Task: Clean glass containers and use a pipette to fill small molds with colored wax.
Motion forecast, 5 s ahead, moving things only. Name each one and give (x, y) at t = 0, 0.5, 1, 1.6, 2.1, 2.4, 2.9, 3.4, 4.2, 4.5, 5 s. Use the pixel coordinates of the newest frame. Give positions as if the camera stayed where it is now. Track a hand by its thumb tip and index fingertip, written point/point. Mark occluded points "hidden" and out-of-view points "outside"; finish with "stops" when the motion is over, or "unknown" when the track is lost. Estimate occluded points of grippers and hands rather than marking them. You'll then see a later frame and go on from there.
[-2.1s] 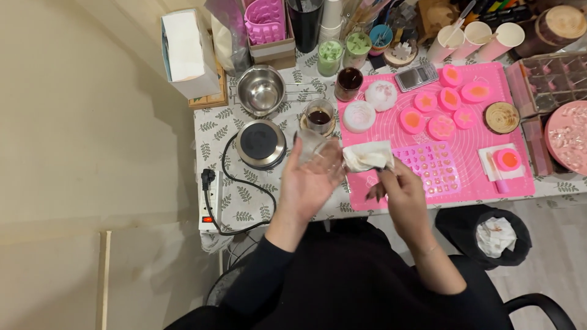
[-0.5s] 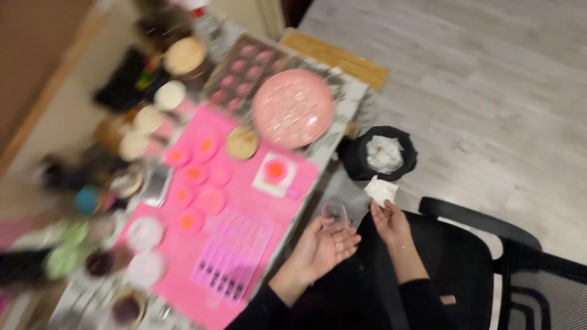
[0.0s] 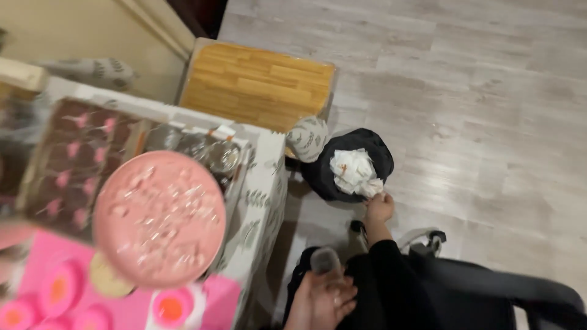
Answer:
empty clear glass beaker: (326, 264) (336, 255) (360, 205) (309, 170) (323, 146) (326, 135) (328, 143) (308, 163) (254, 194) (227, 202) (209, 196)
pipette with pink bulb: (360, 238) (360, 238) (360, 238) (414, 122) (437, 93) (444, 79) (438, 65) (436, 63) (338, 103) (284, 128) (288, 132)
left hand: (316, 275)/(340, 276) (325, 260)/(343, 262) (353, 219)/(372, 223) (306, 176)/(315, 186) (318, 153)/(330, 162) (322, 140)/(327, 153) (320, 142)/(331, 154) (295, 164)/(313, 156) (241, 194)/(260, 181) (215, 200)/(233, 191) (196, 193)/(222, 185)
right hand: (376, 196)/(380, 191) (361, 194)/(359, 189) (379, 175)/(389, 162) (429, 147)/(422, 145) (442, 113)/(440, 117) (431, 101)/(435, 103) (440, 83)/(437, 89) (444, 77)/(451, 87) (364, 104)/(358, 104) (311, 126)/(314, 125) (334, 123)/(333, 122)

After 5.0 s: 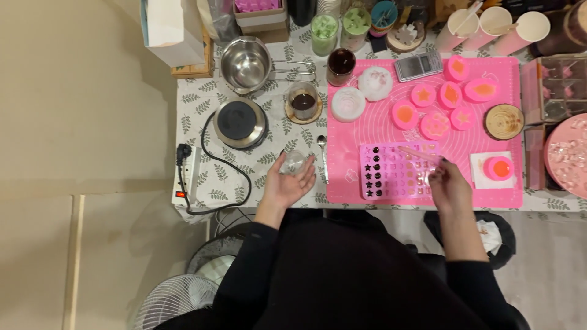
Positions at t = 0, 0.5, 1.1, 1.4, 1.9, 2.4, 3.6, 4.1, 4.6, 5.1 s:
empty clear glass beaker: (293, 163) (289, 152) (293, 150) (291, 150) (288, 146) (284, 144) (351, 163) (366, 188) (336, 202) (347, 191)
pipette with pink bulb: (420, 156) (422, 159) (421, 154) (416, 154) (417, 157) (419, 159) (424, 150) (433, 117) (421, 112) (415, 115)
left hand: (284, 153)/(306, 158) (278, 139)/(302, 147) (290, 171)/(274, 153) (299, 160)/(278, 143) (294, 156)/(275, 139) (289, 154)/(271, 142) (352, 192)/(357, 140) (352, 239)/(363, 166) (313, 263)/(350, 175) (336, 245)/(334, 153)
right hand: (444, 161)/(443, 159) (447, 166)/(445, 168) (444, 160)/(438, 159) (441, 160)/(435, 160) (442, 164)/(437, 163) (446, 165)/(441, 167) (454, 156)/(448, 158) (454, 133)/(443, 134) (447, 128)/(438, 131) (441, 128)/(429, 130)

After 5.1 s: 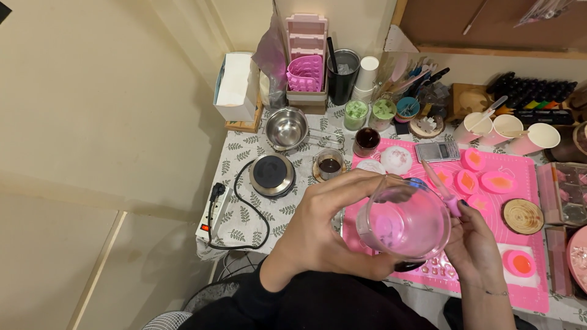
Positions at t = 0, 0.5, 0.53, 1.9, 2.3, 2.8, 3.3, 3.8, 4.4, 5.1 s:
empty clear glass beaker: (402, 221) (392, 205) (389, 203) (376, 190) (373, 190) (376, 197) (381, 207) (387, 204) (386, 197) (391, 206)
left hand: (390, 263)/(396, 191) (403, 240)/(380, 177) (402, 237)/(380, 175) (373, 211)/(374, 168) (366, 212)/(370, 169) (389, 209)/(366, 166) (397, 233)/(377, 197) (397, 236)/(386, 184) (393, 229)/(376, 169) (395, 233)/(380, 174)

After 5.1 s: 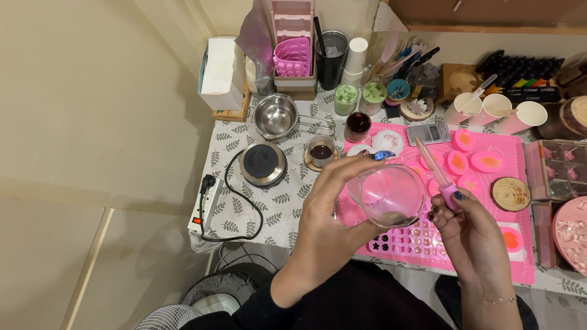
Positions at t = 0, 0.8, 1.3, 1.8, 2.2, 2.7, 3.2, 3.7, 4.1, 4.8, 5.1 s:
empty clear glass beaker: (386, 193) (388, 188) (380, 189) (330, 97) (332, 86) (336, 92) (335, 99) stops
pipette with pink bulb: (437, 173) (444, 174) (502, 189) (500, 184) (470, 175) (451, 161) (449, 153) (464, 154) (486, 180) (460, 206) (451, 210)
left hand: (391, 221)/(375, 161) (399, 222)/(382, 167) (397, 207)/(382, 175) (339, 107)/(325, 90) (339, 97)/(326, 78) (338, 105)/(330, 84) (336, 99)/(331, 67) (316, 156)/(325, 161) (336, 166)/(319, 155) (349, 166)/(316, 157) (349, 157)/(320, 136)
right hand: (460, 196)/(448, 191) (468, 197)/(456, 197) (527, 214)/(510, 211) (525, 205)/(512, 204) (488, 193)/(476, 192) (470, 178)/(459, 175) (467, 170)/(456, 168) (487, 171)/(475, 172) (512, 195)/(504, 190) (485, 215)/(482, 216) (478, 222)/(474, 223)

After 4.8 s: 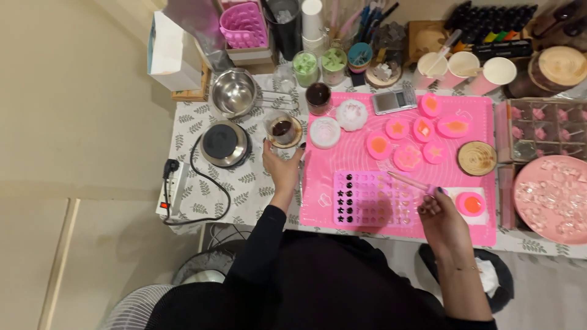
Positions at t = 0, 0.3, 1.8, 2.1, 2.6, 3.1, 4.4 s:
pipette with pink bulb: (415, 184) (407, 188) (407, 177) (413, 185) (406, 157) (396, 158) (372, 154)
glass beaker of dark red wax: (282, 129) (286, 129) (345, 158) (352, 162) (355, 157) (374, 163) (359, 155)
left hand: (301, 149)/(267, 142) (300, 140)/(268, 119) (351, 178)/(345, 138) (356, 183)/(352, 143) (363, 175)/(349, 136) (380, 179)/(372, 143) (363, 173)/(356, 132)
right hand: (439, 193)/(436, 194) (432, 200)/(429, 201) (433, 191)/(421, 190) (440, 201)/(429, 200) (442, 159)/(430, 158) (401, 159)/(406, 154) (371, 156)/(377, 151)

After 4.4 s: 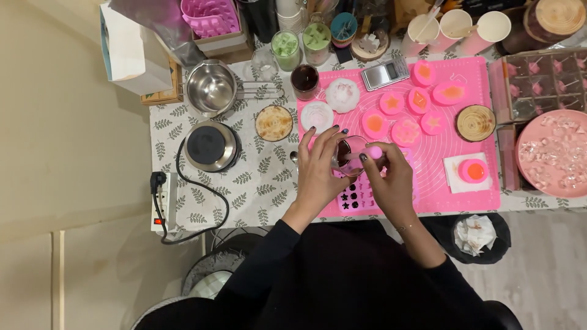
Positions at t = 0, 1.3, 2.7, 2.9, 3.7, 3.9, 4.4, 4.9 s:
pipette with pink bulb: (363, 155) (362, 161) (357, 160) (357, 160) (359, 159) (361, 152) (330, 173) (335, 171)
glass beaker of dark red wax: (349, 154) (295, 170) (296, 174) (296, 174) (298, 176) (303, 174) (324, 172) (324, 171)
left hand: (356, 174)/(343, 135) (305, 186)/(283, 157) (309, 189)/(283, 161) (309, 189)/(284, 161) (311, 190)/(286, 162) (314, 189)/(291, 161) (334, 190)/(316, 158) (334, 189)/(316, 155)
right hand: (362, 157)/(367, 150) (376, 154)/(374, 159) (367, 157)/(368, 159) (367, 156)/(368, 158) (374, 154)/(373, 162) (380, 149)/(378, 156) (332, 178)/(330, 170) (336, 173)/(337, 167)

